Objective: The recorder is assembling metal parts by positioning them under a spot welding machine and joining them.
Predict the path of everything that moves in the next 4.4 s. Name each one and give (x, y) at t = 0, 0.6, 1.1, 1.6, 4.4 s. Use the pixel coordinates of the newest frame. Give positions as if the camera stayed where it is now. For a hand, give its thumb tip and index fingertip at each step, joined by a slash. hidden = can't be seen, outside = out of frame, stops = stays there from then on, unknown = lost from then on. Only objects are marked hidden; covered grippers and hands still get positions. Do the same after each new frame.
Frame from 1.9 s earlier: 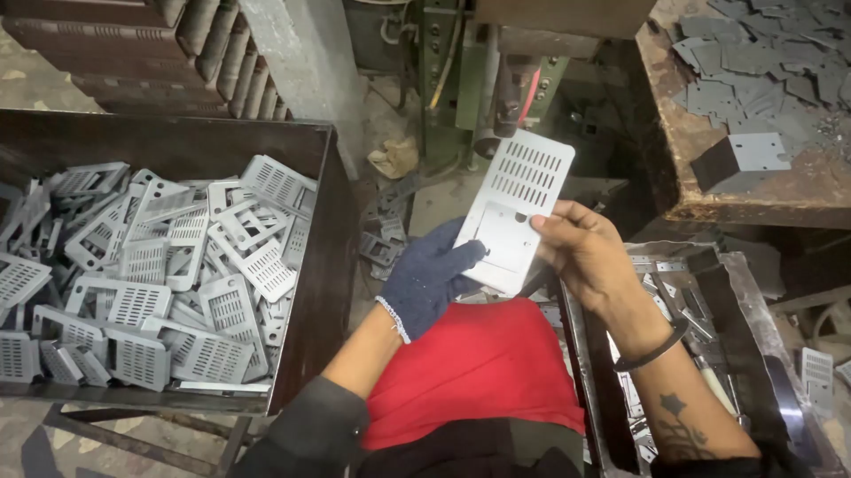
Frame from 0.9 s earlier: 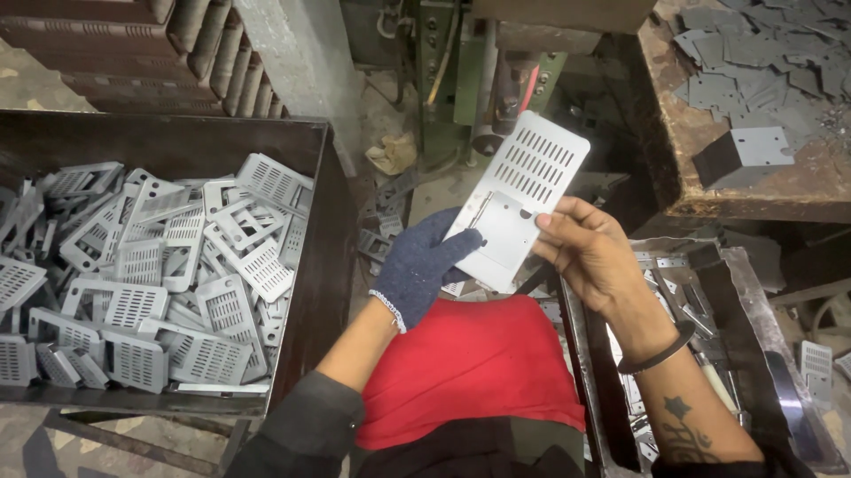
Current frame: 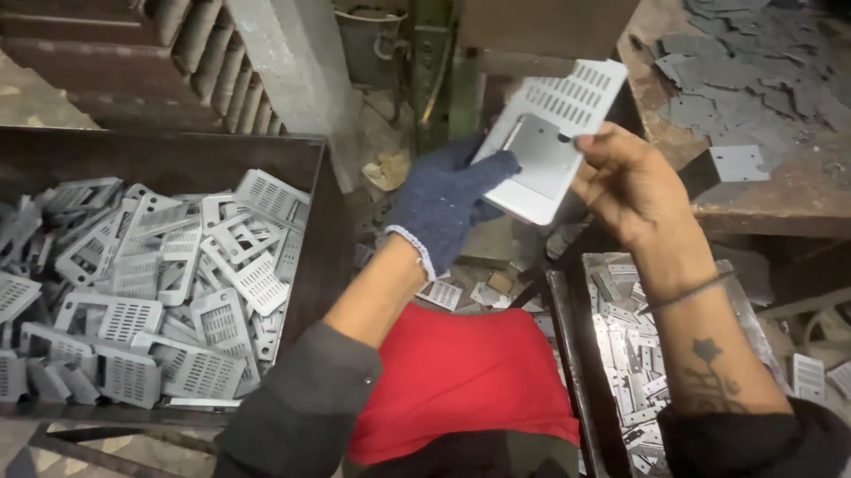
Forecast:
slotted metal panel with door plate: (548, 139) (518, 130) (511, 134) (520, 130) hidden
left hand: (506, 158)/(510, 149) (476, 149)/(480, 144) (472, 158)/(480, 153) (480, 147)/(486, 141) (262, 331)/(229, 320)
right hand: (588, 142)/(585, 128) (553, 132)/(551, 122) (555, 130)/(550, 121) (563, 120)/(564, 111) unknown

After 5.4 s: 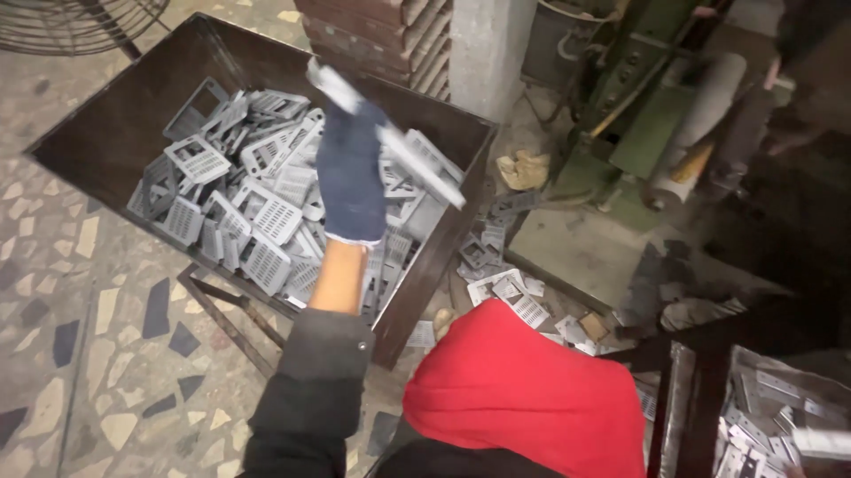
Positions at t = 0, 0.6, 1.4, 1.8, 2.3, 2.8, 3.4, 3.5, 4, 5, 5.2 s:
slotted metal panel with square opening: (386, 133) (669, 284) (665, 250) (688, 237) (660, 220) (675, 208) (730, 142) (737, 124) (723, 138) (739, 146) (736, 149)
small metal hinge: hidden hidden (708, 286) (734, 268) (693, 262) (710, 258) (768, 183) (774, 162) hidden hidden hidden
left hand: (369, 122)/(370, 111) (731, 313)/(705, 211) (736, 324)/(769, 205) (688, 352)/(688, 331) (640, 244)/(643, 248) (648, 245)/(653, 246) (704, 164)/(703, 164) (713, 148)/(710, 148) (705, 149)/(694, 162) (652, 138)/(654, 128) (652, 141)/(653, 126)
right hand: (827, 433)/(824, 408) (679, 284)/(688, 268) (734, 315)/(712, 303) (763, 295)/(736, 282) (749, 302)/(727, 290) (782, 298)/(764, 290) (850, 212)/(833, 216) outside/(840, 201) (841, 190)/(828, 194) outside outside

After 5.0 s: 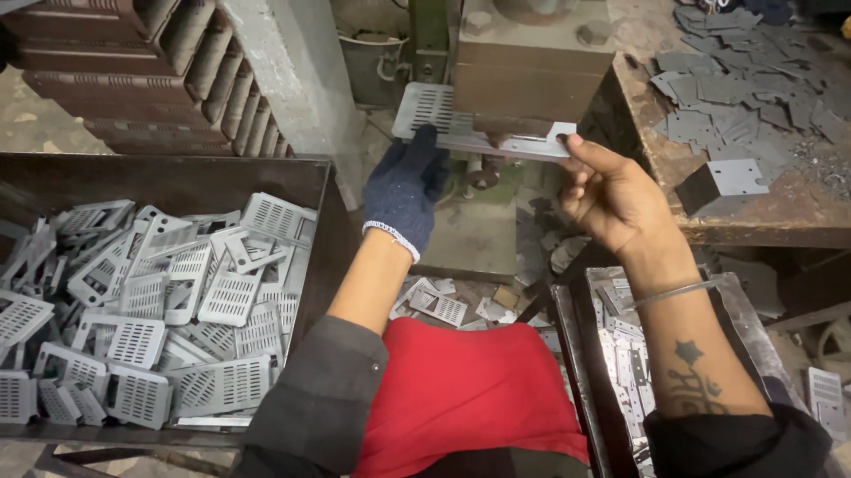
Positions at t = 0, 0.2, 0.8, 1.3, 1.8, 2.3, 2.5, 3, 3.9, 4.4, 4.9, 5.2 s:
slotted metal panel with square opening: (484, 125) (485, 127) (452, 116) (404, 168) (450, 275) (468, 265) (484, 314) (533, 242) (560, 250) (562, 248) (565, 246) (568, 244)
small square metal door plate: hidden hidden (742, 177) (737, 175) (741, 176) (734, 181) (745, 172) (554, 271) stops
small metal hinge: hidden hidden hidden hidden hidden (445, 286) (465, 281) (515, 270) (528, 257) stops
left hand: (423, 139)/(424, 129) (425, 141)/(425, 127) (391, 130)/(402, 121) (376, 176)/(386, 161) (431, 244)/(439, 236) (453, 246)/(474, 249) (477, 309)/(486, 291) (508, 235)/(530, 222) (508, 271)/(526, 263) (511, 280)/(518, 265) (514, 281)/(519, 258) (514, 281)/(519, 256)
right hand: (577, 140)/(578, 149) (579, 145)/(583, 158) (565, 143)/(561, 150) (713, 178)/(784, 165) (726, 193)/(777, 184) (709, 197)/(773, 187) (714, 189)/(782, 178) (559, 307)/(585, 231) (593, 260)/(592, 251) stops

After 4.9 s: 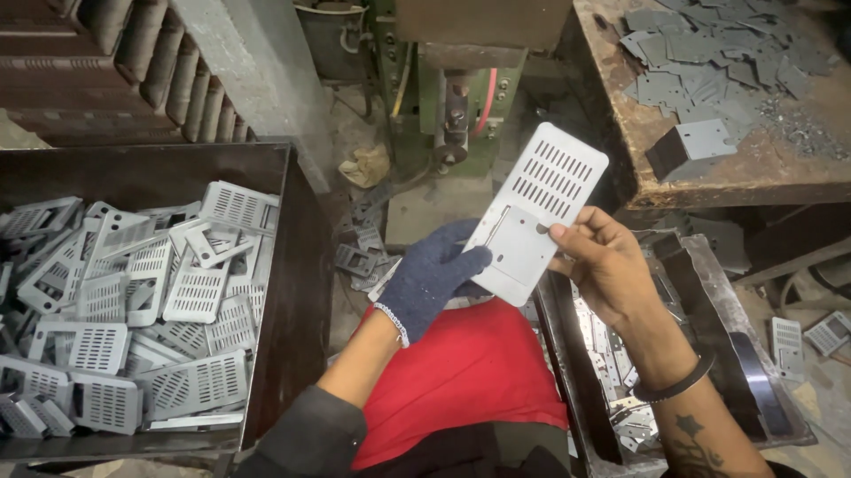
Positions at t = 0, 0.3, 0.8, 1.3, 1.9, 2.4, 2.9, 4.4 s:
slotted metal panel with square opening: (536, 214) (538, 212) (540, 211) (540, 208) (533, 179) (477, 115) stops
small square metal door plate: (523, 242) (524, 242) (524, 241) (523, 238) (516, 213) (470, 134) (473, 134) (476, 127)
small metal hinge: (496, 227) (496, 226) (496, 225) (495, 221) (489, 192) (437, 121) stops
left hand: (485, 254)/(490, 230) (485, 254)/(490, 228) (483, 251)/(489, 233) (482, 249)/(489, 231) (477, 226)/(473, 193) (431, 147)/(423, 129) (430, 144)/(423, 125) (426, 154)/(423, 127)
right hand: (560, 228)/(562, 219) (562, 228)/(562, 217) (565, 228)/(563, 216) (564, 227)/(566, 215) (561, 197)/(565, 185) (512, 111)/(510, 102) (511, 108)/(507, 99) (519, 100)/(513, 88)

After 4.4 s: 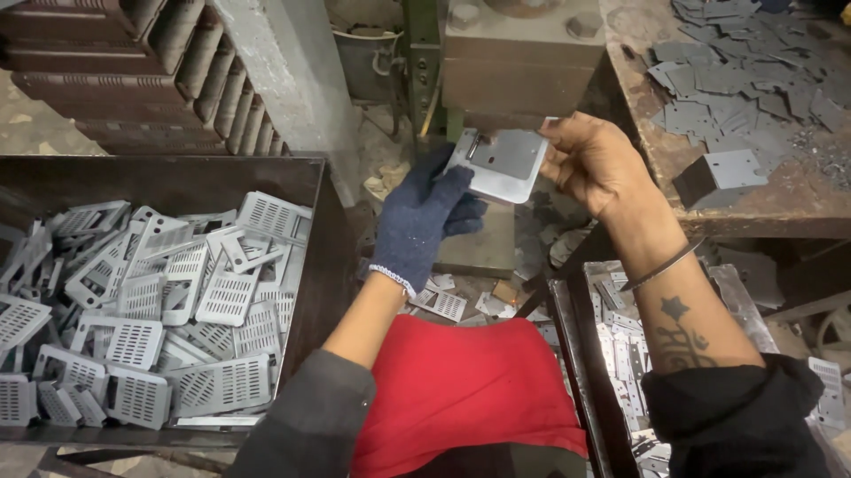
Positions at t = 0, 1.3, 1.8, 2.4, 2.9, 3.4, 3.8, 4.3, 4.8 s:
slotted metal panel with square opening: (505, 143) (608, 240) hidden hidden hidden hidden hidden hidden hidden
slotted metal panel with square opening: (229, 288) (229, 288) (242, 292) (226, 281) (435, 273) (446, 260) (406, 240) (425, 246) (399, 254)
left hand: (461, 175)/(457, 150) (307, 202)/(303, 194) (274, 309)/(271, 304) (202, 296)/(212, 280) (387, 291)/(398, 277) (433, 263)/(444, 254) (400, 253)/(403, 237) (412, 261)/(414, 241) (390, 273)/(390, 250)
right hand: (550, 128)/(545, 117) (606, 268)/(601, 220) unknown

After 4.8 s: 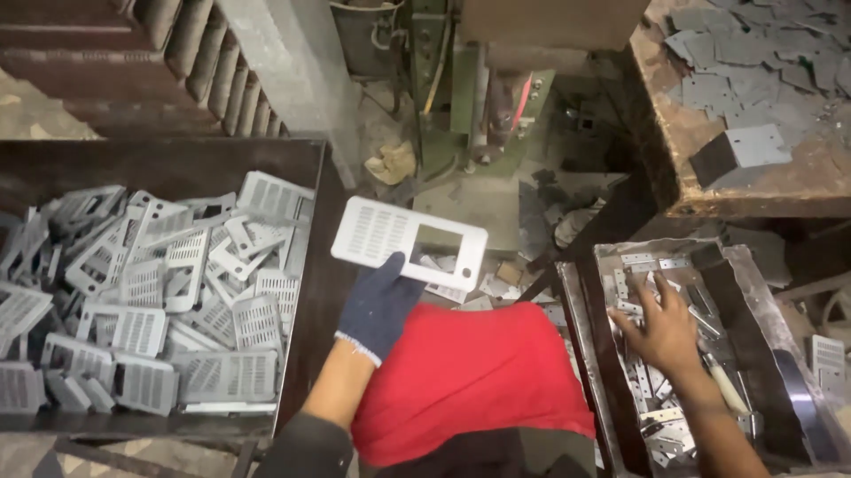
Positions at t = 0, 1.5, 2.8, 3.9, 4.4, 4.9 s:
slotted metal panel with square opening: (410, 243) (452, 262) (476, 246) (457, 212) (461, 200) (475, 163)
small metal hinge: hidden hidden (499, 273) (484, 226) (491, 215) (506, 177)
left hand: (399, 260)/(397, 235) (440, 279)/(446, 261) (463, 272)/(470, 265) (438, 233)/(447, 211) (443, 227)/(448, 210) (450, 189)/(455, 175)
right hand: (615, 318)/(634, 278) (639, 271)/(644, 271) (511, 282)/(509, 271) (541, 248)/(529, 239) (551, 237)/(539, 229) (574, 197)/(564, 195)

